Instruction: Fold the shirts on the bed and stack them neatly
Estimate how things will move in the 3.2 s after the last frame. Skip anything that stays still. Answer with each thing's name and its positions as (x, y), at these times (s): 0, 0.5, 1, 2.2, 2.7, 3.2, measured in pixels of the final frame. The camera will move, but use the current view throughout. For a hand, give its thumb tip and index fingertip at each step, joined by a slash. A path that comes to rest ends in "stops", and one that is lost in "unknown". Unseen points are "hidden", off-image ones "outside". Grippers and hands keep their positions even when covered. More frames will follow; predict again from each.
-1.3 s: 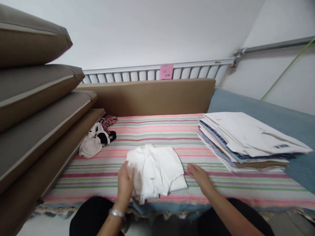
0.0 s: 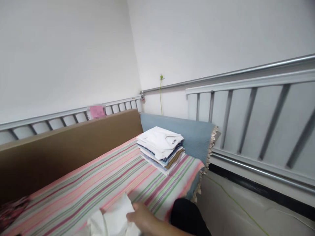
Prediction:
plain white folded shirt: (112, 222) (140, 157) (162, 140) (165, 140) stops
right hand: (129, 219)/(125, 216) (159, 148)/(155, 147) (168, 144)/(168, 143) (162, 156)/(161, 157) (168, 150)/(161, 153) (160, 156)/(153, 158)

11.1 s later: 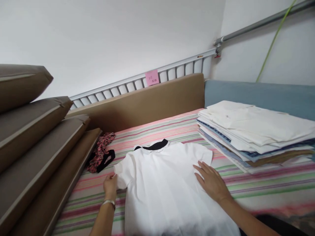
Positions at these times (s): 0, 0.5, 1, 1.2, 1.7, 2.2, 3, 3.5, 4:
white shirt with black collar: (165, 187) (166, 185) (162, 179) (162, 179) (167, 173) (167, 175) (162, 182) (163, 181) (162, 177)
left hand: (116, 173)/(116, 174) (119, 169)/(119, 165) (127, 155)/(128, 155) (133, 144)/(134, 144) (170, 145)/(167, 146) (166, 140)/(163, 141) (134, 154)/(132, 156) (133, 148)/(132, 144) (137, 148)/(137, 147)

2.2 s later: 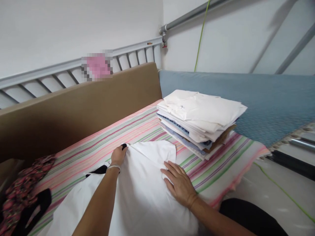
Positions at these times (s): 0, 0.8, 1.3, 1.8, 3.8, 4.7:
white shirt with black collar: (135, 193) (132, 206) (131, 205) (128, 203) outside (125, 231)
left hand: (128, 147)/(126, 149) (84, 186)/(83, 188) (80, 178)/(80, 171) (85, 177)/(87, 174) outside outside
right hand: (167, 179)/(161, 170) (166, 181)/(162, 172) (166, 180)/(161, 172) (166, 180)/(161, 172) (189, 219)/(196, 227) (147, 214)/(144, 196)

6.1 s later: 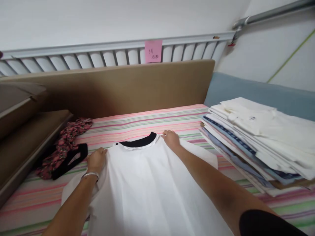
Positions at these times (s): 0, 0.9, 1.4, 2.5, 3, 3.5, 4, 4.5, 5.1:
white shirt with black collar: (150, 190) (152, 208) (147, 211) (146, 222) (150, 230) outside outside (148, 220) (128, 227)
left hand: (106, 150)/(105, 153) (131, 207)/(129, 186) (69, 214)/(69, 216) outside outside outside outside/(183, 230) outside/(184, 219) outside/(185, 221)
right hand: (163, 135)/(163, 135) (164, 185)/(160, 171) (179, 195)/(176, 179) outside outside outside (252, 232)/(246, 220) (207, 165)/(214, 170) (142, 210)/(134, 188)

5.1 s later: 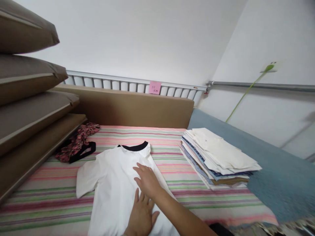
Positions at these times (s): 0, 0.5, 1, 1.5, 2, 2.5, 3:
white shirt with black collar: (125, 189) (131, 194) (131, 192) (125, 185) (127, 179) (130, 176) (129, 177)
left hand: (156, 210)/(159, 193) (155, 211)/(158, 194) (152, 207)/(154, 198) (138, 162)/(132, 158) (140, 146)/(138, 145) (151, 142)/(148, 144) (154, 146)/(153, 142)
right hand: (136, 179)/(132, 168) (187, 228)/(187, 227) outside (159, 232)/(155, 230) (159, 226)/(154, 226) (164, 203)/(160, 204) (159, 206)/(156, 210)

